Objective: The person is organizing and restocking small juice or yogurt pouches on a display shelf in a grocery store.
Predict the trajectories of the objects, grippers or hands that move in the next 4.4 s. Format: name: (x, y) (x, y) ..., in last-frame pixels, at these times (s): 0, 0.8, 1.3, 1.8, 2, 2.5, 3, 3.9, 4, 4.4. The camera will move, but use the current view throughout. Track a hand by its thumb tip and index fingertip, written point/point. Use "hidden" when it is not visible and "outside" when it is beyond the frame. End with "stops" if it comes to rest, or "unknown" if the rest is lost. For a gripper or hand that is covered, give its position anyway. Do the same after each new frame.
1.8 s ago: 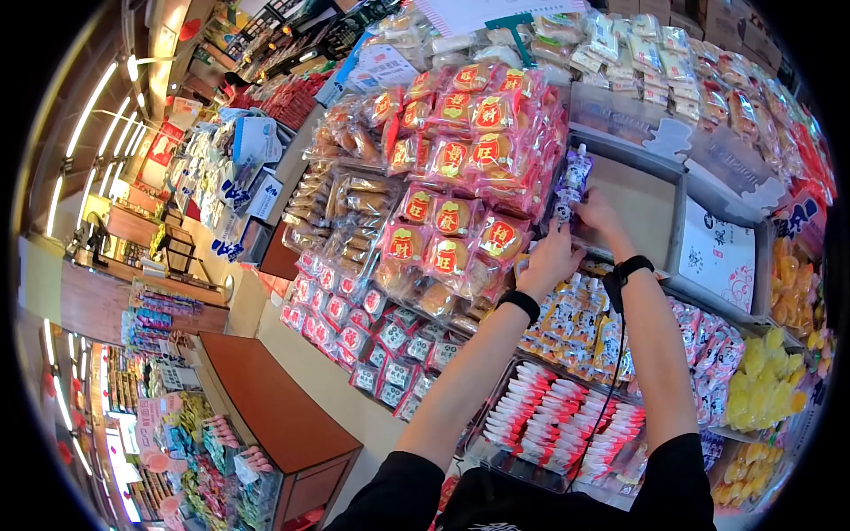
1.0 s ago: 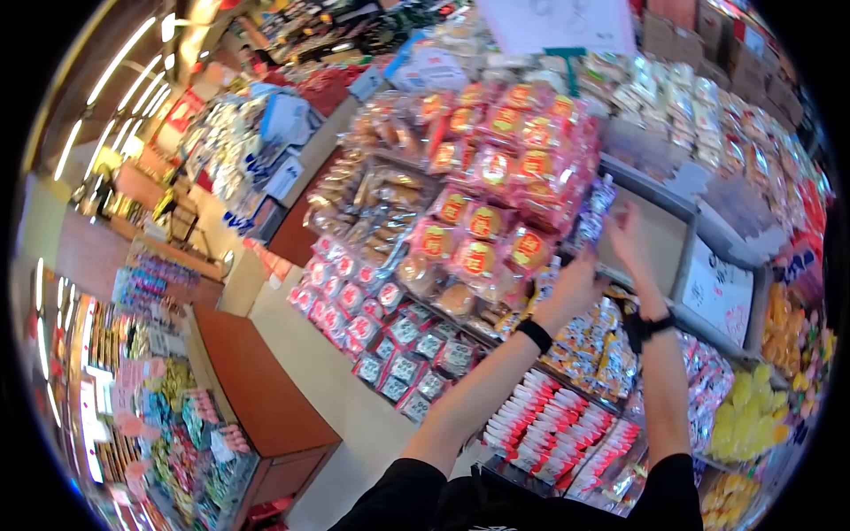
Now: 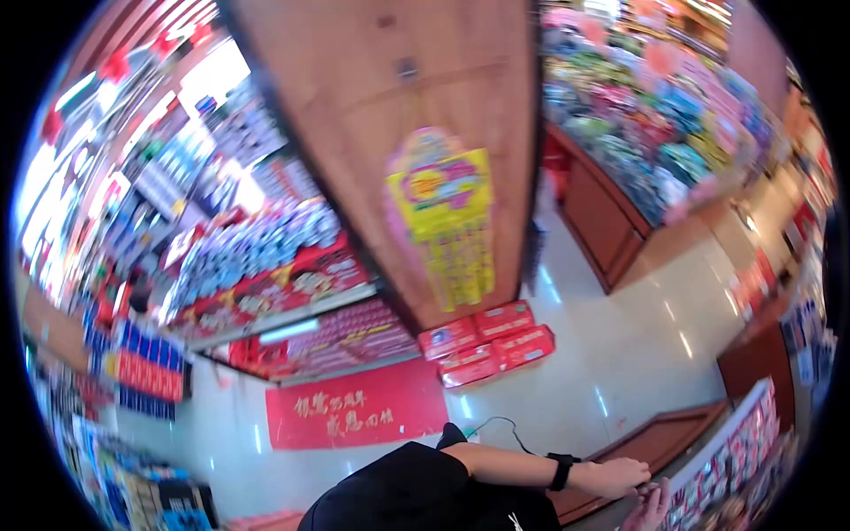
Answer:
left hand: (630, 490)/(637, 480) (410, 399)/(411, 403) (321, 330)/(325, 330) (236, 276)/(237, 274) (226, 267)/(227, 267) (233, 271)/(238, 273) (273, 252)/(280, 243) (286, 242)/(279, 230) stops
right hand: (658, 493)/(663, 479) (414, 388)/(421, 384) (349, 309)/(353, 306) (265, 278)/(265, 272) (245, 262)/(247, 257) (226, 233)/(229, 225) (295, 214)/(305, 210) (293, 220)/(303, 226) (291, 219)/(299, 227) (288, 217)/(289, 223)

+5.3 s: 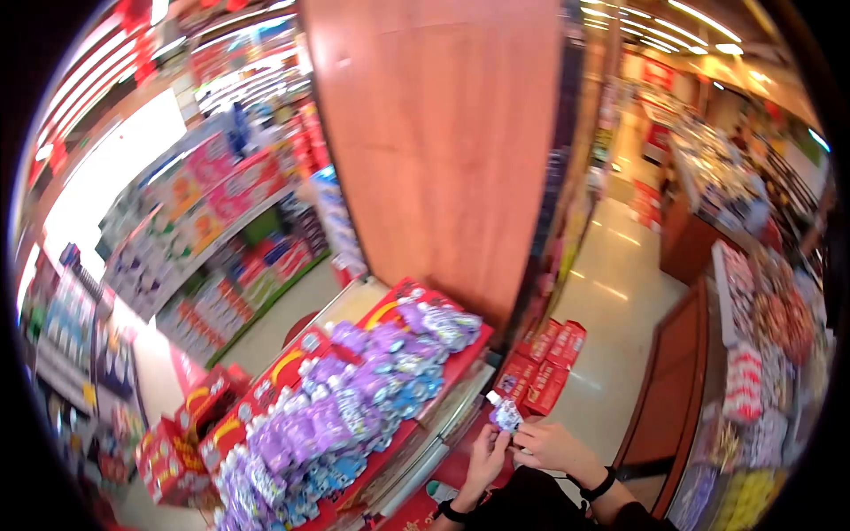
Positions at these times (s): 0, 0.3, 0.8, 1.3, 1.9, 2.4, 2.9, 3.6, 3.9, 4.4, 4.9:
purple spouted drink pouch: (505, 416) (554, 415) (658, 409) (695, 396) (716, 334) (746, 330) (803, 329) (800, 360) stops
left hand: (505, 428)/(506, 429) (558, 418)/(559, 423) (678, 396)/(678, 395) (707, 391)/(706, 384) (724, 322)/(724, 320) (748, 320)/(750, 320) (802, 320)/(803, 320) (799, 359)/(800, 358) (792, 369)/(792, 367) stops
right hand: (516, 446)/(526, 439) (578, 432)/(589, 417) (681, 409)/(679, 402) (712, 394)/(713, 388) (728, 324)/(727, 325) (756, 320)/(756, 325) (802, 323)/(802, 327) (797, 360)/(797, 362) (794, 368)/(793, 370) stops

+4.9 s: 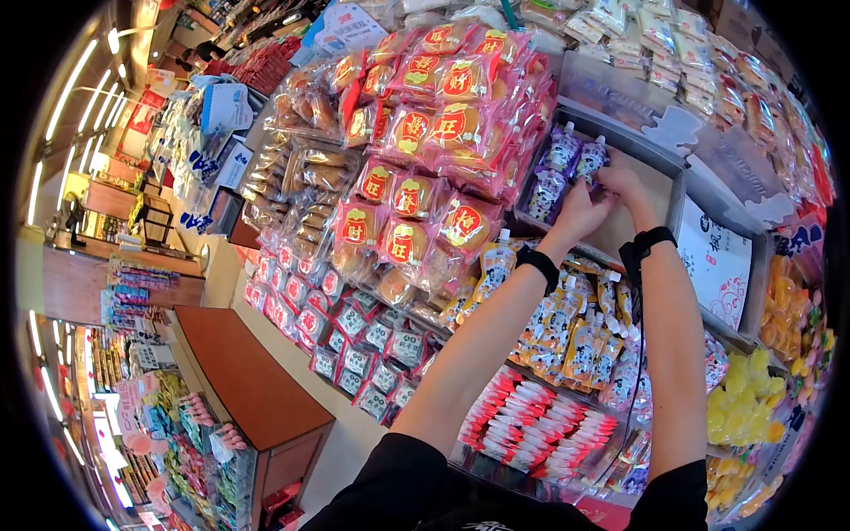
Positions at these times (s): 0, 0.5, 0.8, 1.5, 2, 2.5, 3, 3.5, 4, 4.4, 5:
left hand: (616, 192)/(593, 179) (611, 206)/(597, 192) (573, 356)/(579, 326) outside outside outside outside outside outside outside outside
right hand: (594, 168)/(600, 141) (593, 171)/(594, 149) (616, 169)/(615, 156) outside outside outside outside outside outside outside outside

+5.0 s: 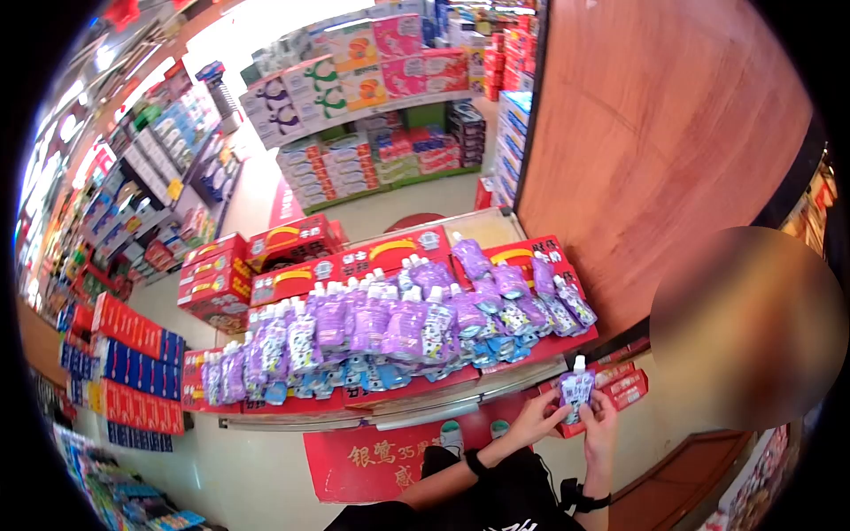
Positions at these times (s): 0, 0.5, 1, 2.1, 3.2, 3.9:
purple spouted drink pouch: (576, 390) (602, 432) (664, 500) (726, 499) hidden hidden
left hand: (568, 404)/(568, 395) (596, 446)/(603, 436) (660, 509)/(665, 502) (731, 496)/(733, 494) unknown
right hand: (581, 404)/(587, 388) (603, 451)/(608, 442) (667, 518)/(670, 511) (731, 499)/(731, 499) unknown

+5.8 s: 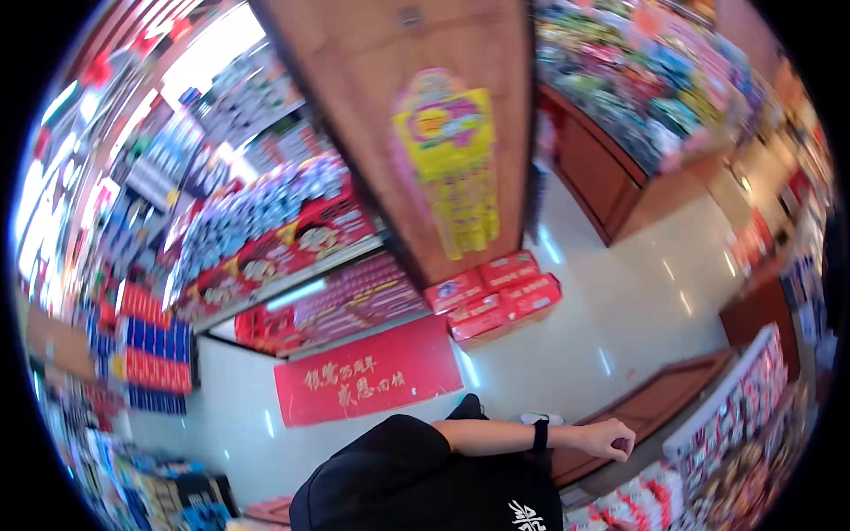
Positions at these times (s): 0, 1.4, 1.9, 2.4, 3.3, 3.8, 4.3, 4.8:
purple spouted drink pouch: hidden (349, 173) (349, 173) (346, 172) (366, 213) (426, 264) (540, 395) (605, 421)
left hand: (615, 447)/(613, 444) (362, 229)/(359, 224) (340, 191)/(328, 184) (330, 184)/(334, 180) (356, 226)/(364, 220) (416, 270)/(421, 262) (527, 390)/(537, 383) (598, 414)/(604, 412)
right hand: (609, 522)/(606, 515) (385, 246)/(384, 246) (331, 173)/(334, 170) (342, 168)/(351, 168) (355, 215)/(366, 209) (418, 272)/(429, 268) (529, 401)/(540, 404) (600, 427)/(604, 429)

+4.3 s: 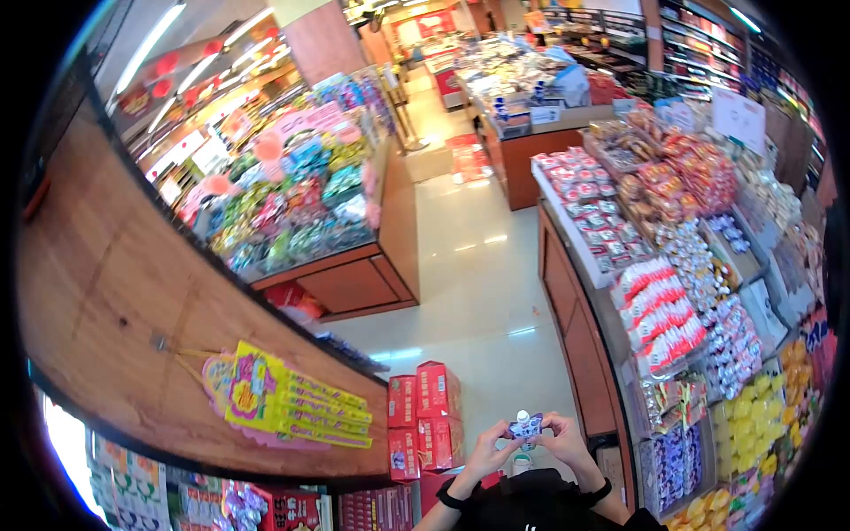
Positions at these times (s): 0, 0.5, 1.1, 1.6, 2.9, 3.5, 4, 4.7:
purple spouted drink pouch: (526, 427) (566, 365) (573, 279) (668, 236) (744, 242) (745, 247) (745, 247) hidden
left hand: (518, 439)/(515, 429) (558, 373)/(557, 366) (563, 287)/(565, 283) (657, 236)/(656, 235) (740, 241)/(740, 233) (739, 226)/(740, 220) (664, 245)/(663, 245) (505, 442)/(504, 441)
right hand: (528, 439)/(533, 429) (569, 372)/(572, 367) (569, 282)/(575, 279) (663, 244)/(668, 246) (744, 240)/(750, 245) (750, 226)/(752, 228) (687, 268)/(686, 272) (522, 443)/(518, 440)

